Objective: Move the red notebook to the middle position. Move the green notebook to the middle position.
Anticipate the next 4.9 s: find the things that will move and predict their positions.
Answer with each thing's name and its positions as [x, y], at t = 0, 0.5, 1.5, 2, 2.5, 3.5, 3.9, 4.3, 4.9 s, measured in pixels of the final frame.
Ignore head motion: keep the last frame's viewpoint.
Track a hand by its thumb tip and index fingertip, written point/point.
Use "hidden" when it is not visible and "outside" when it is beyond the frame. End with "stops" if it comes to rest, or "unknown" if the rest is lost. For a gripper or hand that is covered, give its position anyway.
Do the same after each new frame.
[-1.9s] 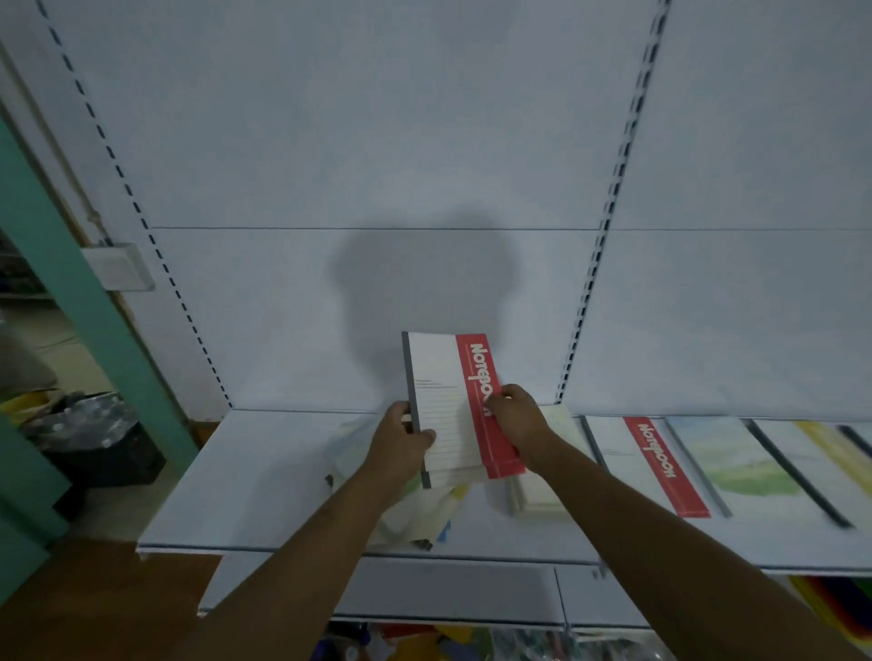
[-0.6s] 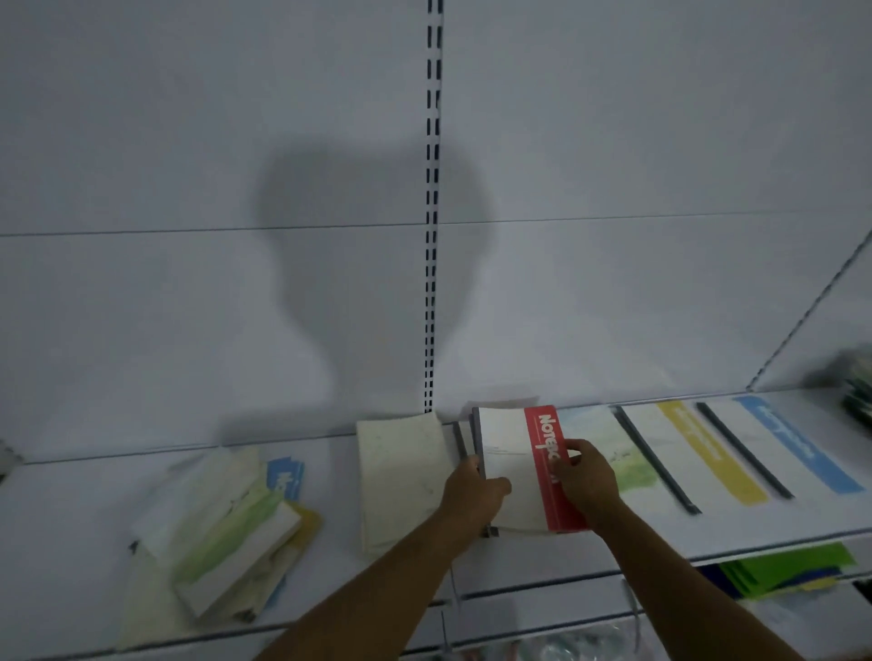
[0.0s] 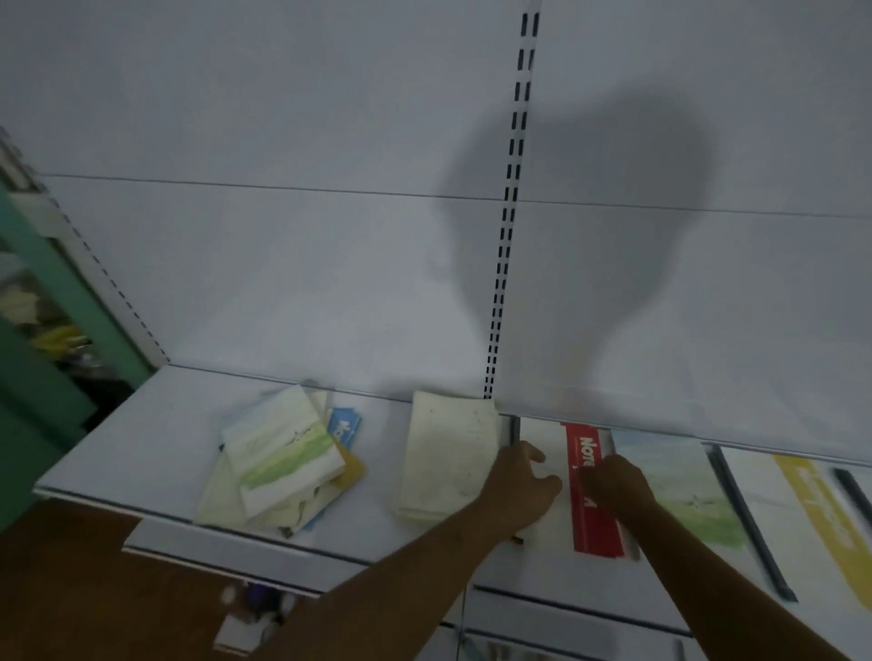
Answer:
green landscape-cover notebook: [282, 448] [282, 448] [333, 442] [408, 429] [703, 559] [723, 506] [667, 485] [659, 489] [663, 482]
left hand: [556, 474]/[541, 454] [323, 426]/[317, 426] [267, 450]/[256, 441] [348, 431]/[334, 419] [676, 563]/[654, 527] [709, 513]/[677, 478] [663, 494]/[623, 451] [661, 507]/[629, 461] [664, 481]/[631, 465]
right hand: [582, 472]/[592, 483] [378, 415]/[382, 411] [322, 434]/[340, 453] [420, 421]/[411, 448] [779, 601]/[753, 630] [793, 512]/[792, 518] [720, 485]/[728, 494] [709, 511]/[719, 496] [689, 456]/[693, 439]

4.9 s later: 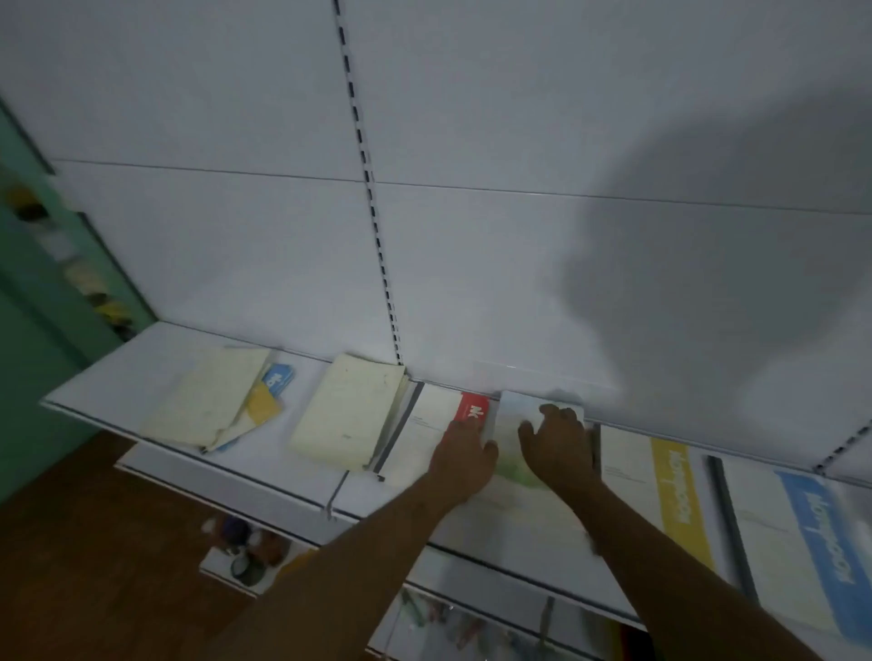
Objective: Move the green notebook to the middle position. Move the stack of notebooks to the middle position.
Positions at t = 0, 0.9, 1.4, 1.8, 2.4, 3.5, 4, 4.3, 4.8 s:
stack of cream notebooks: [207, 397] [207, 397] [207, 397] [207, 397] [207, 397] [188, 401] [165, 366] [168, 354] [265, 387]
left hand: [492, 436]/[477, 423] outside outside [6, 370]/[4, 366] [164, 364]/[173, 362] [161, 388]/[165, 383] [131, 337]/[149, 351] [142, 325]/[153, 334] [235, 375]/[252, 360]
right hand: [524, 418]/[544, 408] outside outside [7, 331]/[37, 324] [204, 336]/[237, 330] [208, 385]/[209, 388] [182, 348]/[217, 358] [187, 342]/[197, 361] [287, 380]/[307, 388]

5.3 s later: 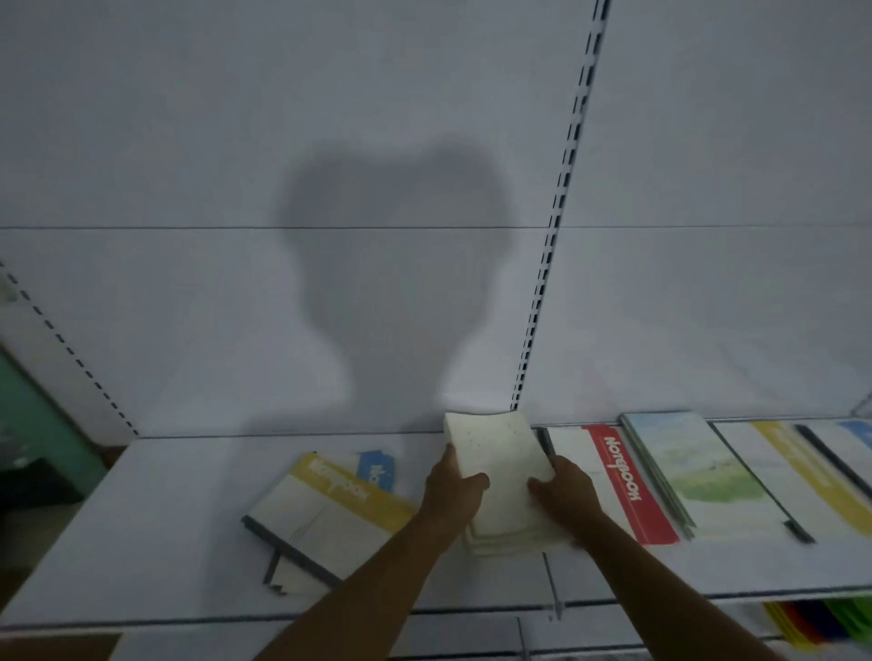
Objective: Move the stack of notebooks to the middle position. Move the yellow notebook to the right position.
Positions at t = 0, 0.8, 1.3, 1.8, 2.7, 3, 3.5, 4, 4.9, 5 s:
yellow-striped white notebook: [331, 518] [327, 531] [325, 536] [318, 526] outside hidden hidden hidden outside outside
left hand: [486, 480]/[477, 450] [296, 507]/[300, 516] [285, 541]/[281, 537] [286, 501]/[277, 493] outside outside unknown
right hand: [527, 480]/[542, 467] [348, 478]/[361, 469] [342, 488]/[364, 485] [355, 478]/[365, 484] outside unknown

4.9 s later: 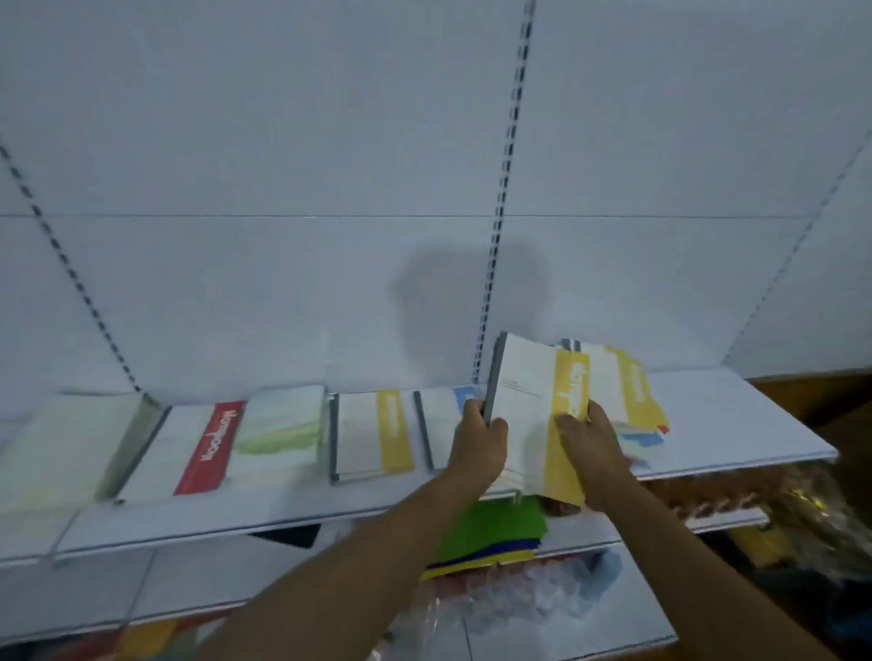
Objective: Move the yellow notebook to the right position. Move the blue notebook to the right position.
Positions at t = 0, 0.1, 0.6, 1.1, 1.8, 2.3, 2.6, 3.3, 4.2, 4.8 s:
yellow-striped white notebook: [538, 417] [503, 403] [388, 419] [373, 435] [380, 436] stops
left hand: [496, 419]/[496, 415] [459, 407]/[459, 404] [350, 425]/[347, 425] [364, 441]/[341, 432] [316, 425]/[308, 432] outside outside unknown
right hand: [561, 416]/[560, 402] [524, 405]/[517, 393] [400, 411]/[413, 395] [383, 427]/[400, 416] [338, 404]/[342, 398] outside outside outside outside outside

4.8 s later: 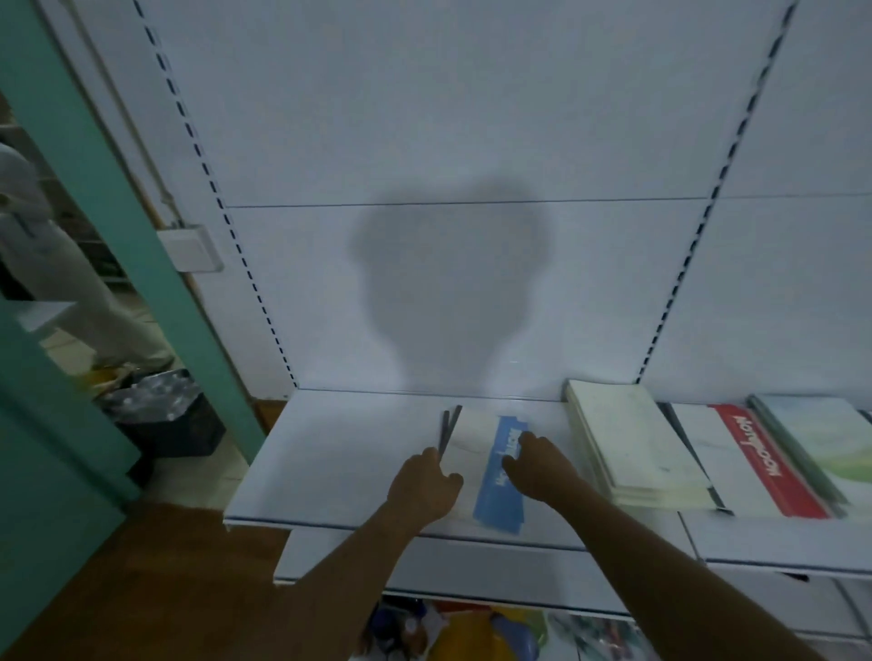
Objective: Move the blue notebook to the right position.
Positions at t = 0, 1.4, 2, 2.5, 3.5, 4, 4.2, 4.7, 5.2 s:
blue-striped white notebook: [484, 467] [494, 486] [626, 433] outside hidden hidden hidden outside outside
left hand: [457, 471]/[439, 464] [449, 481]/[439, 473] [582, 439]/[575, 412] outside unknown
right hand: [505, 454]/[524, 444] [494, 481]/[513, 477] [652, 436]/[676, 422] outside unknown

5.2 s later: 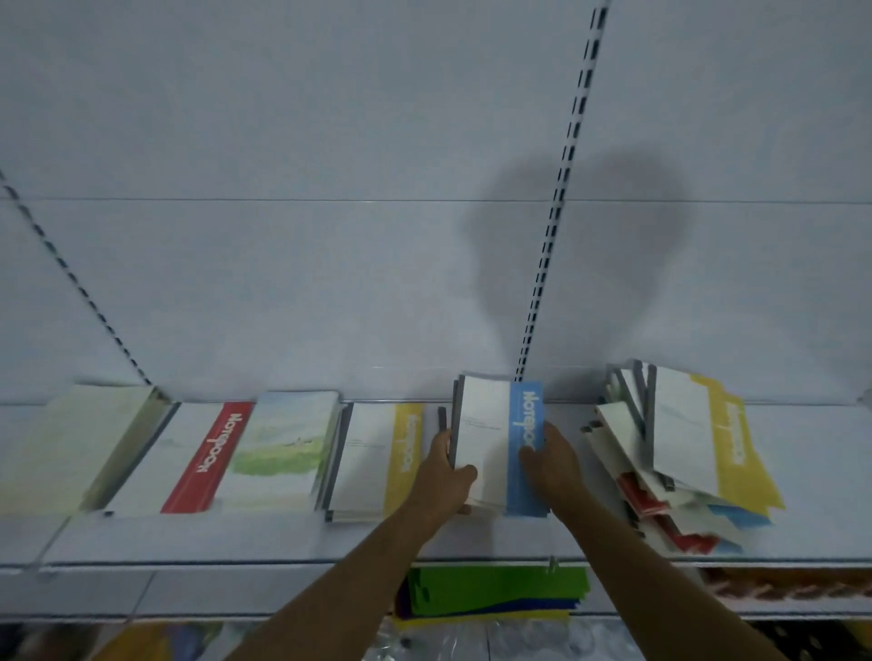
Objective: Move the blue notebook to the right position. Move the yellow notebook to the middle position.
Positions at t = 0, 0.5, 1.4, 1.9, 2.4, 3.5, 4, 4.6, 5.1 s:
blue-striped white notebook: [499, 446] [485, 460] [483, 459] [477, 449] stops
yellow-striped white notebook: [708, 439] [708, 439] [708, 439] [708, 439] [708, 439] [683, 410] [352, 470] outside [76, 509]
left hand: [471, 467]/[457, 429] [475, 480]/[446, 455] [474, 498]/[453, 471] [470, 480]/[452, 461] [602, 420]/[587, 409] [667, 414]/[641, 375] [324, 513]/[257, 475] outside [17, 555]/outside
right hand: [526, 446]/[527, 435] [504, 458]/[524, 437] [507, 484]/[521, 457] [505, 459]/[513, 444] [640, 380]/[639, 375] [714, 381]/[715, 387] [366, 433]/[371, 437] outside [89, 468]/[100, 461]

